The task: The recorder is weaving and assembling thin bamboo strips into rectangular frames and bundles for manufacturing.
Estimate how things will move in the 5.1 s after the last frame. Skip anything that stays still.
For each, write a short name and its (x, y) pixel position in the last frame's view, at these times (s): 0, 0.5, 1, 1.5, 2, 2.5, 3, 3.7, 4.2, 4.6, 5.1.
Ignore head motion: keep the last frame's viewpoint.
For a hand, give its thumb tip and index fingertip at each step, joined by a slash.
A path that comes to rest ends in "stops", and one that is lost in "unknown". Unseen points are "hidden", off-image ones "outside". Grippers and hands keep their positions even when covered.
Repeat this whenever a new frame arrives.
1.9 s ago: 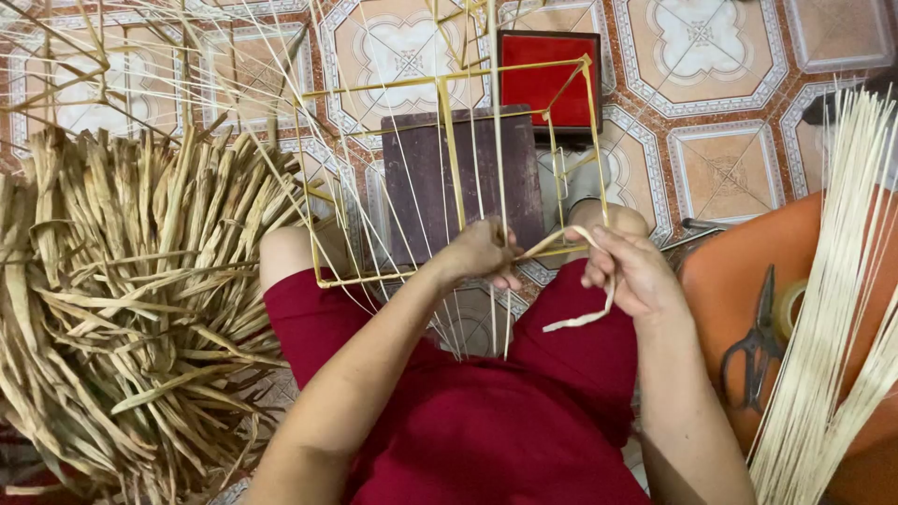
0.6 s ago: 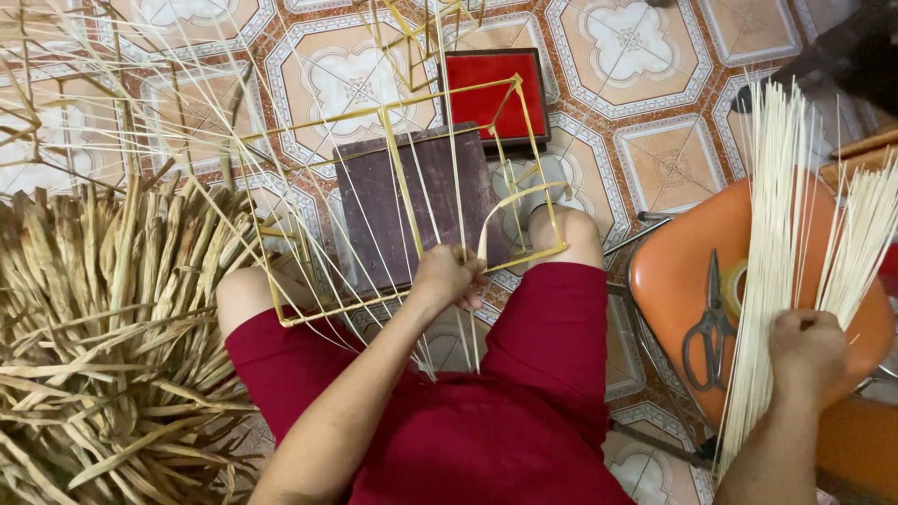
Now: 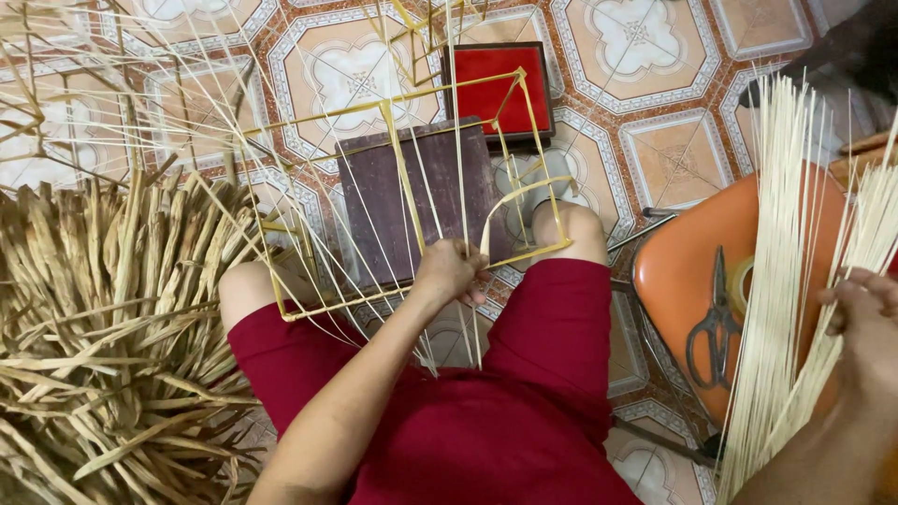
flat dried binding fiber: (512, 196) (506, 190) (512, 184) (518, 184) (557, 166) (556, 200) (530, 181) (526, 266) (540, 215) (519, 189) (520, 193)
thin pale bamboo strip: (850, 231) (646, 161) (494, 142) (488, 167) (485, 169) (477, 158) (487, 157) (502, 155) (495, 160) (494, 150) (497, 150)
left hand: (485, 258)/(483, 263) (484, 249)/(485, 252) (483, 247)/(485, 249) (479, 250)/(481, 247) (491, 249)/(492, 254) (498, 253)/(488, 251) (497, 252)/(495, 261) (478, 241)/(488, 244) (498, 260)/(493, 243) (502, 248)/(505, 259) (504, 250)/(504, 260)
right hand: (858, 296)/(848, 288) (678, 131)/(678, 139) (494, 178)/(494, 177) (519, 276)/(508, 267) (508, 265)/(500, 262) (582, 226)/(569, 235) (512, 273)/(509, 242) (541, 268)/(536, 274) (514, 217)/(519, 208) (695, 206)/(692, 193) (791, 331)/(795, 335)

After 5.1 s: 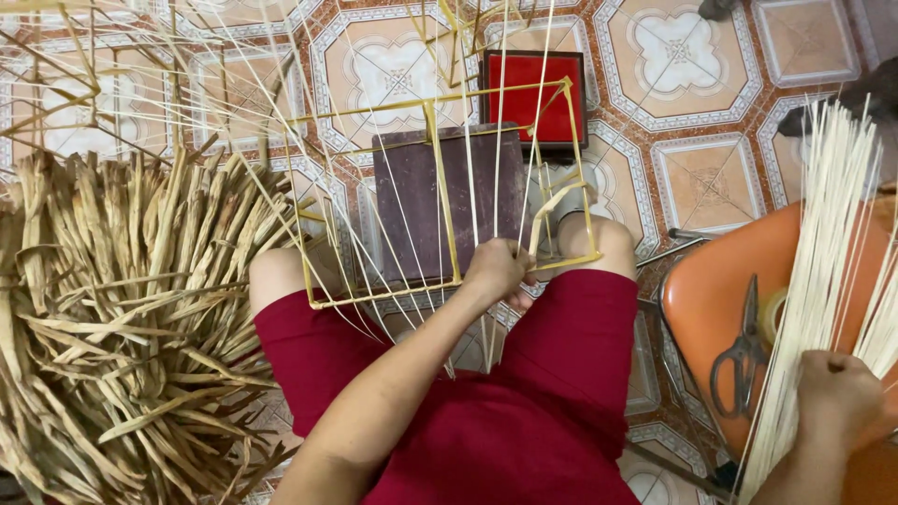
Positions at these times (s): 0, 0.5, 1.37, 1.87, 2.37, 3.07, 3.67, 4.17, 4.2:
flat dried binding fiber: (553, 199) (550, 198) (548, 200) (548, 202) (549, 197) (540, 211) (558, 198) (544, 236) (544, 249)
thin pale bamboo strip: (533, 154) (526, 157) (526, 159) (528, 159) (525, 163) (523, 174) (520, 159) stops
thin pale bamboo strip: hidden (844, 315) (873, 272) (837, 242) (775, 190) (566, 160) (564, 160) (537, 162) (533, 162)
right hand: (819, 364)/(823, 368) (850, 371)/(858, 367) (870, 364)/(871, 359) unknown

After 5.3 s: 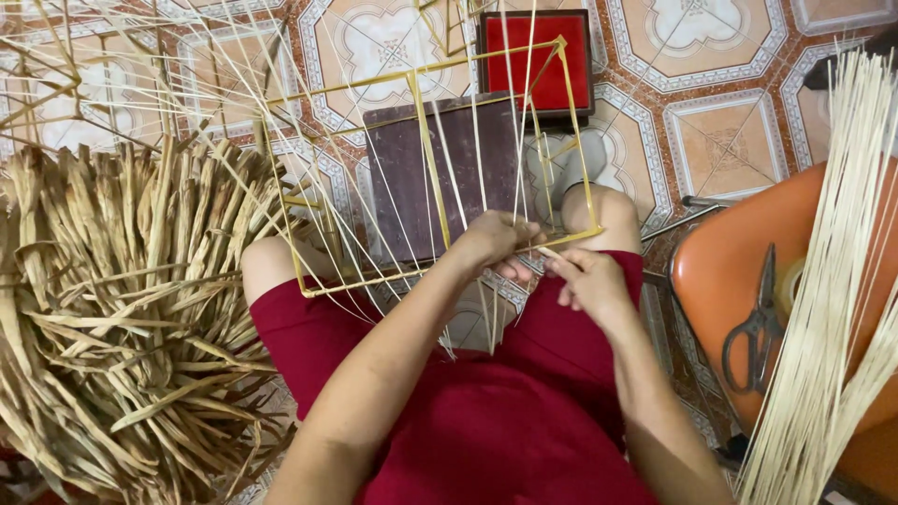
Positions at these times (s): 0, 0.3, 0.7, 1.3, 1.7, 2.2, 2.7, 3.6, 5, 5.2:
yellow rectangular wire frame: (431, 166) (425, 162) (428, 165) (421, 175) (413, 178) (415, 179) (412, 180) (412, 181) (393, 177) (393, 177)
flat dried binding fiber: (564, 261) (616, 283) (599, 207) (568, 205) (574, 209) (577, 211) (573, 210) (571, 210) hidden (522, 294)
thin pale bamboo strip: (522, 140) (519, 140) (506, 137) (493, 143) (482, 149) (484, 147) (480, 150) (476, 143) outside outside
thin pale bamboo strip: (522, 168) (551, 139) (571, 136) (542, 142) (534, 137) (536, 136) (532, 138) (532, 135) outside outside
thin pale bamboo strip: hidden hidden hidden hidden hidden hidden (853, 291) (797, 242) (351, 306) (347, 301)
left hand: (533, 227)/(539, 239) (502, 212)/(508, 208) (551, 238)/(547, 245) (539, 243)/(534, 256) (527, 243)/(528, 249) (529, 244)/(527, 254) (527, 244)/(524, 252) (527, 244)/(519, 238) (503, 178)/(517, 140) (538, 165)/(539, 150)
right hand: (555, 262)/(551, 265) (614, 250)/(608, 263) (604, 198)/(586, 192) (588, 226)/(575, 224) (840, 279)/(840, 267) (834, 331)/(827, 338) (864, 338)/(856, 341) (808, 225)/(800, 217) (511, 192)/(506, 189) (524, 194)/(511, 183)

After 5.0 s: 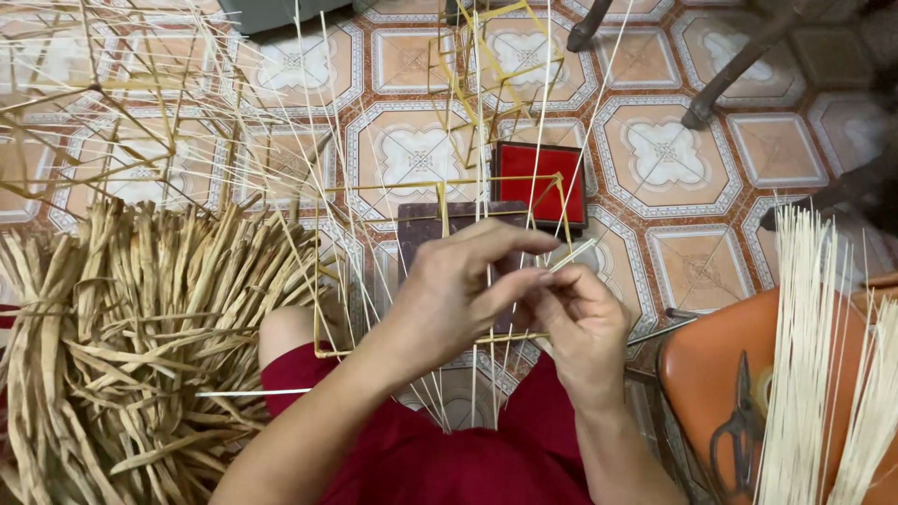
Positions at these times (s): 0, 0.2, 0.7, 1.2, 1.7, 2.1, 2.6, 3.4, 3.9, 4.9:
thin pale bamboo strip: (393, 368) (392, 362) (389, 372) (565, 246) (448, 344) (446, 310) (496, 255) (467, 203) (605, 238) (881, 307)
left hand: (536, 276)/(549, 249) (566, 270)/(567, 259) (554, 284)/(551, 275) (557, 255)/(550, 247) (542, 220)/(538, 218) (548, 128)/(541, 144) (516, 241)/(510, 231) (485, 26)/(481, 57) unknown
right hand: (537, 287)/(533, 283) (549, 290)/(539, 280) (582, 278)/(578, 259) (579, 248)/(580, 235) (534, 236)/(532, 224) (443, 303)/(438, 294) (495, 252)/(492, 242) (446, 336)/(439, 336) (586, 341)/(569, 341) (817, 328)/(819, 346)

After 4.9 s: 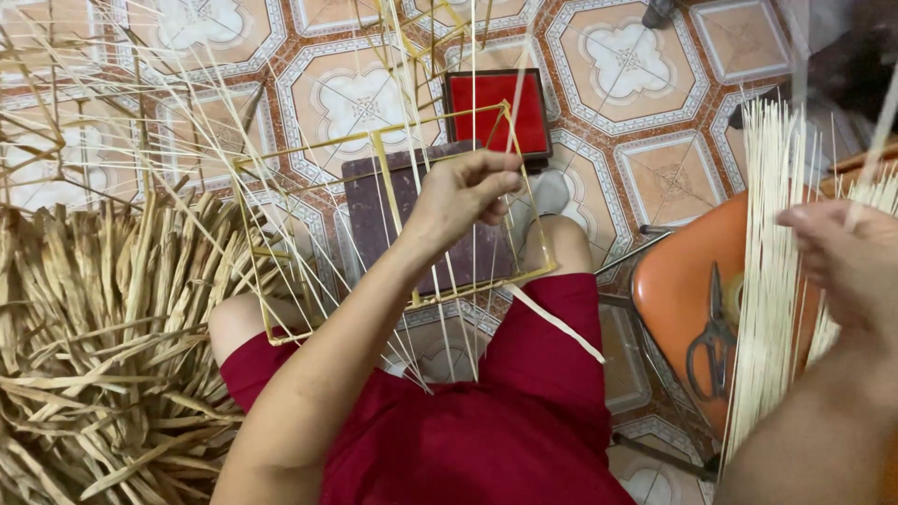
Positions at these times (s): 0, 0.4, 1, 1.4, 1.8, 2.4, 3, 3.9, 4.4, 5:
yellow rectangular wire frame: (396, 217) (396, 217) (403, 207) (395, 207) (400, 206) stops
flat dried binding fiber: (557, 323) (557, 323) (550, 316) (524, 246) (526, 234) (549, 228) (553, 225) (544, 303) (516, 235) (532, 285)
thin pale bamboo strip: (474, 168) (474, 168) (465, 183) (448, 185) (454, 186) (462, 187) (461, 183) (468, 183) stops
thin pale bamboo strip: (498, 231) (498, 231) (481, 182) (485, 177) (493, 178) (484, 179) (489, 176) (491, 176) (500, 175) (517, 186)
thin pale bamboo strip: (863, 189) (740, 179) (591, 167) (704, 200) (724, 193) (530, 176) (533, 176) (511, 175) (549, 179) (527, 173)
left hand: (508, 176)/(517, 166) (493, 266)/(501, 253) (502, 258)/(506, 264) (506, 266)/(505, 273) (513, 264)/(508, 271) (511, 261)/(509, 264) (507, 260)/(504, 257) (513, 267)/(516, 269) (522, 264)/(514, 271) (498, 253)/(505, 248)
right hand: (797, 222)/(799, 240) (834, 301)/(813, 305) (564, 291)/(560, 301) (720, 184)/(690, 184) (805, 179)/(764, 165) (516, 211)/(503, 205) (537, 295)/(527, 280) (553, 282)/(551, 298) (543, 292)/(534, 281) (551, 289)/(547, 293)

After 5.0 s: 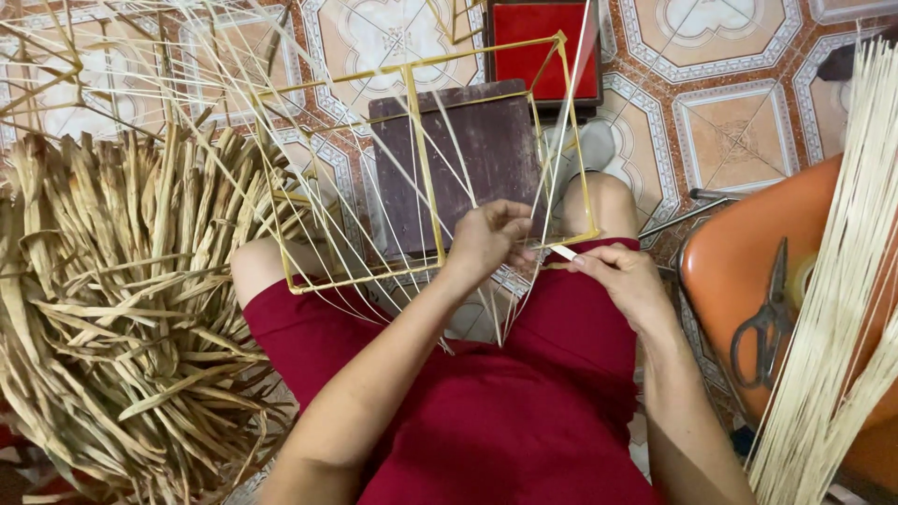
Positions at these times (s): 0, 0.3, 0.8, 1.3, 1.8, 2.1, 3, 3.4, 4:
flat dried binding fiber: (578, 260) (589, 271) (613, 252) (602, 219) (603, 194) (594, 192) (575, 190) (567, 192) (602, 186)
thin pale bamboo strip: (551, 147) (547, 140) (536, 141) (526, 145) hidden hidden hidden hidden hidden
thin pale bamboo strip: (561, 133) (585, 133) (563, 135) (549, 141) (548, 141) (546, 139) (542, 136) stops
thin pale bamboo strip: hidden hidden hidden hidden outside outside (702, 159) (582, 161) (569, 154)
left hand: (525, 221)/(532, 216) (546, 256)/(552, 219) (562, 247)/(552, 237) (555, 240)/(553, 250) (553, 239)/(550, 247) (551, 240)/(547, 248) (551, 230)/(547, 230) (551, 230)/(548, 232) (544, 233)/(541, 226)
right hand: (579, 261)/(574, 265) (589, 269)/(584, 280) (603, 224)/(579, 222) outside outside outside (721, 139)/(714, 139) (572, 194)/(568, 191) (575, 265)/(566, 250)

